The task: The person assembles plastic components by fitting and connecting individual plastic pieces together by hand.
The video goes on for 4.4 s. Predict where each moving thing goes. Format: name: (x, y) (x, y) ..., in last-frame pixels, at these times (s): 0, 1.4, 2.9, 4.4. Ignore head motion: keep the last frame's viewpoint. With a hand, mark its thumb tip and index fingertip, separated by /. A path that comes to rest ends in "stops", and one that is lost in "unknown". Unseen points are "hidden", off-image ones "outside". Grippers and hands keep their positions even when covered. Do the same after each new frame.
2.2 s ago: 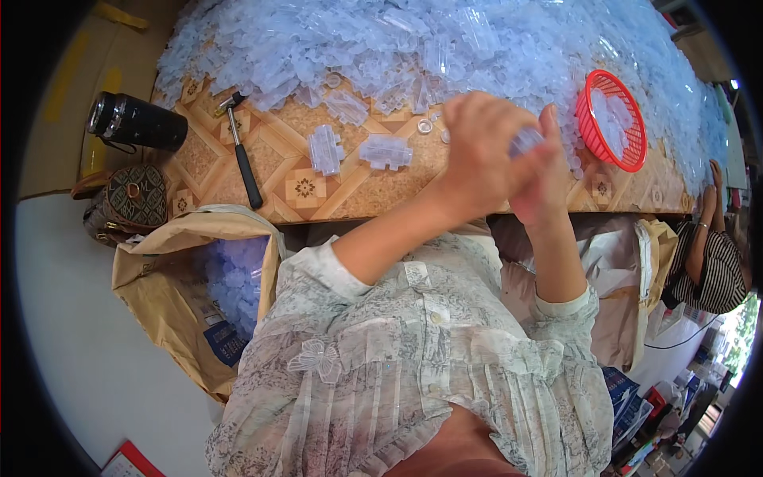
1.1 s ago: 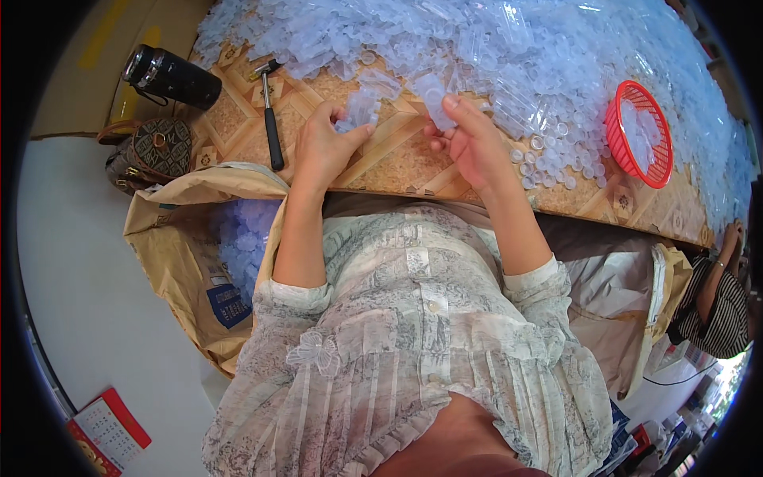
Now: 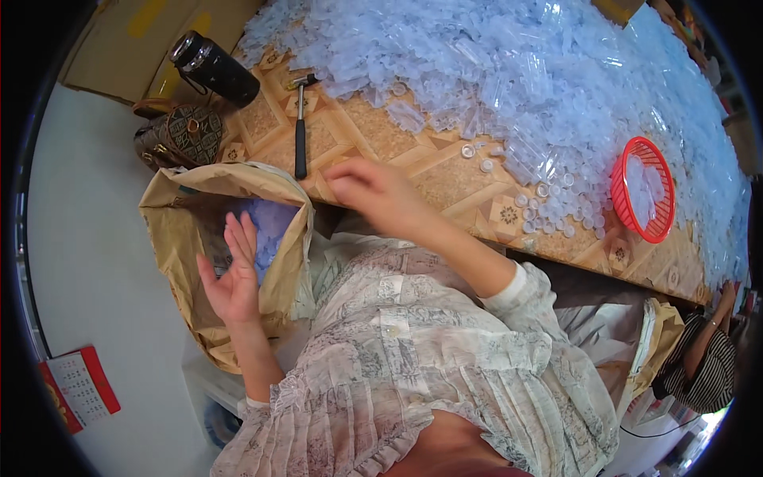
translucent plastic assembly: hidden (444, 97) (510, 88) (463, 89)
left hand: (198, 251)/(239, 218) (418, 85)/(439, 75) (501, 70)/(509, 65) (443, 68)/(460, 68)
right hand: (333, 188)/(327, 181) (468, 159)/(472, 148) (548, 107)/(568, 88) (535, 95)/(542, 73)

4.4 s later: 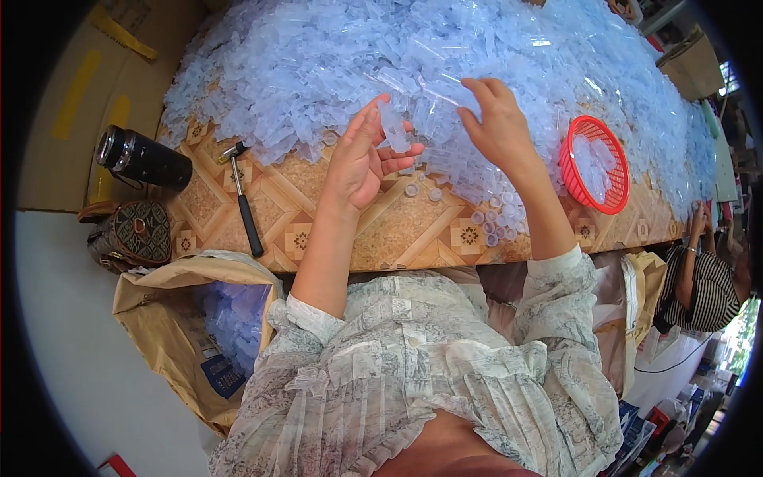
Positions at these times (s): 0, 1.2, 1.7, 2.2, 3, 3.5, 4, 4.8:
translucent plastic assembly: (395, 125) (407, 116) (407, 109) (460, 110) (456, 120) (470, 129) (465, 125) (480, 130)
left hand: (370, 110)/(386, 102) (390, 101)/(395, 84) (392, 95)/(393, 76) (453, 117)/(449, 84) (458, 138)/(448, 94) (456, 121)/(456, 102) (465, 133)/(455, 97) (481, 145)/(474, 102)
right hand: (467, 109)/(470, 85) (438, 109)/(449, 93) (448, 105)/(454, 89) (465, 139)/(480, 95) (464, 156)/(472, 104) (465, 146)/(480, 109) (464, 142)/(480, 105) (480, 162)/(492, 116)

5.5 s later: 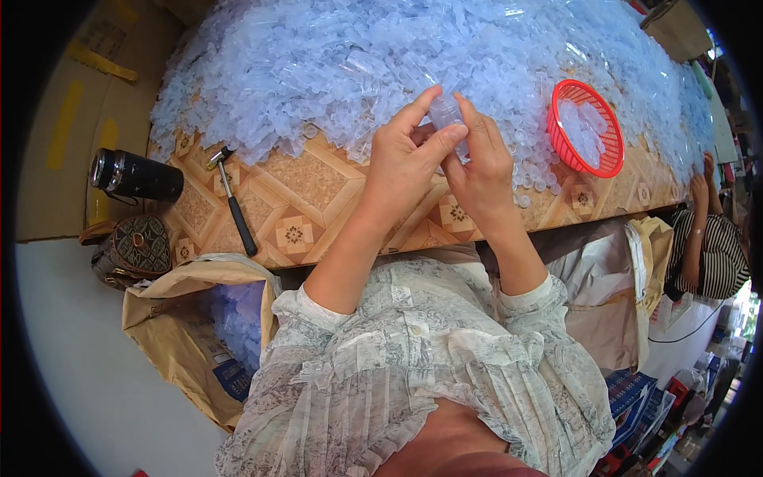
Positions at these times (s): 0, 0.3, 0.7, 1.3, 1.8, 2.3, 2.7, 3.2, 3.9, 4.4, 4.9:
translucent plastic assembly: (447, 116) (436, 136) (399, 148) (339, 140) (365, 146) (380, 151) (398, 167) (450, 189) (448, 163) (346, 197) (364, 212)
left hand: (456, 128)/(440, 91) (436, 135)/(441, 108) (388, 138)/(401, 122) (306, 113)/(345, 113) (344, 101)/(375, 121) (360, 108)/(390, 127) (385, 130)/(404, 144) (471, 184)/(451, 174) (428, 131)/(434, 139) (361, 163)/(350, 162) (380, 182)/(358, 170)
right hand: (444, 140)/(461, 97) (432, 156)/(444, 123) (389, 175)/(405, 140) (442, 177)/(443, 165) (420, 184)/(422, 176) (394, 153)/(398, 136) (416, 163)/(417, 149) (466, 129)/(422, 162) (458, 106)/(410, 131) (465, 157)/(448, 161) (397, 172)/(399, 162)

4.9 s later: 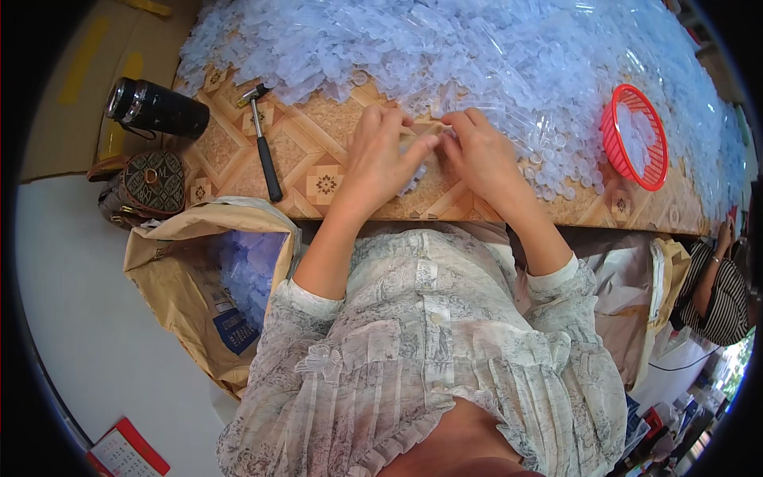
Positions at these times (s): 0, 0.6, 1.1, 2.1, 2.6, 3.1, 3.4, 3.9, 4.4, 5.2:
translucent plastic assembly: hidden hidden (449, 56) (498, 76) (511, 75) (500, 95) (492, 98) (439, 72) (401, 60) (488, 72)
left hand: (430, 143)/(406, 127) (409, 97)/(385, 92) (445, 49)/(441, 38) (492, 64)/(492, 54) (484, 61)/(488, 60) (482, 70)/(499, 81) (475, 63)/(490, 72) (422, 48)/(443, 52) (371, 43)/(403, 39) (454, 48)/(482, 49)
right hand: (448, 135)/(451, 126) (518, 76)/(521, 71) (487, 55)/(495, 28) (567, 86)/(543, 50) (548, 85)/(518, 62) (525, 110)/(518, 77) (519, 105)/(508, 76) (511, 80)/(516, 57) (434, 26)/(444, 16) (518, 87)/(500, 54)

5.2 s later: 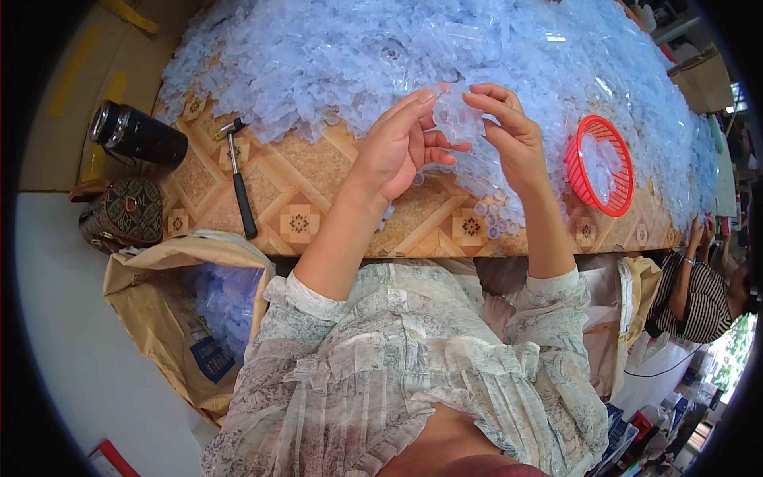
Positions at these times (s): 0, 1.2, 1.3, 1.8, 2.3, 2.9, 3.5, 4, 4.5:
translucent plastic assembly: (455, 116) (452, 125) (453, 127) (452, 134) (456, 131) (441, 143) (393, 102) (407, 108) (444, 129)
small clear plastic ring: (417, 178) (417, 178) (417, 178) (417, 178) (417, 178) (417, 178) (417, 178) (434, 159) (460, 130)
left hand: (424, 94)/(451, 93) (441, 125)/(448, 97) (441, 125)/(449, 98) (444, 131)/(449, 102) (443, 125)/(445, 102) (437, 136)/(442, 113) (363, 73)/(393, 71) (378, 57)/(417, 83) (428, 65)/(444, 94)
right hand: (484, 129)/(468, 98) (455, 150)/(471, 110) (454, 152)/(470, 111) (454, 157)/(465, 117) (451, 156)/(465, 114) (432, 161)/(448, 129) (439, 182)/(439, 165) (426, 191)/(423, 183) (469, 140)/(464, 124)

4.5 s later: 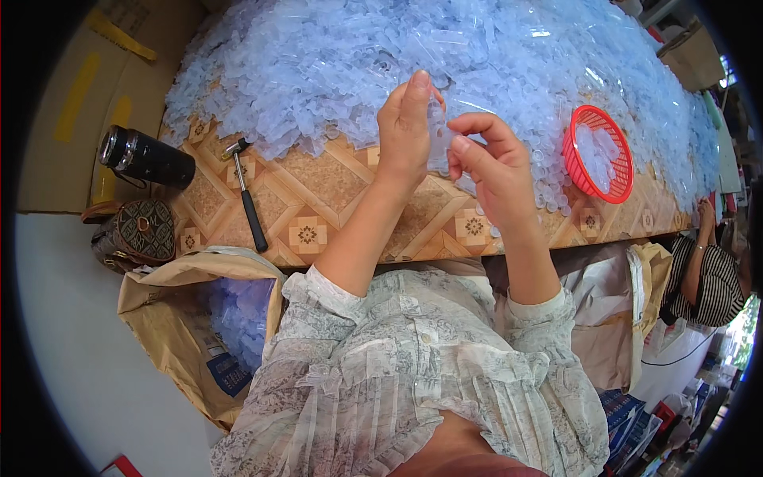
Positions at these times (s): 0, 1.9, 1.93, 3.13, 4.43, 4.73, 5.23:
translucent plastic assembly: (436, 134) (332, 211) (327, 218) hidden hidden hidden hidden
clear plastic shell piece: hidden hidden hidden hidden (427, 148) (405, 166) (404, 166)
left hand: (415, 74)/(434, 100) (365, 182)/(361, 184) (353, 190)/(349, 192) (205, 243)/(218, 210) (419, 148)/(426, 131) (404, 163)/(414, 139) (383, 146)/(406, 139)
right hand: (460, 141)/(455, 126) (436, 188)/(421, 188) (426, 196)/(414, 194) (295, 239)/(284, 240) (448, 156)/(447, 143) (426, 181)/(420, 192) (477, 184)/(486, 159)

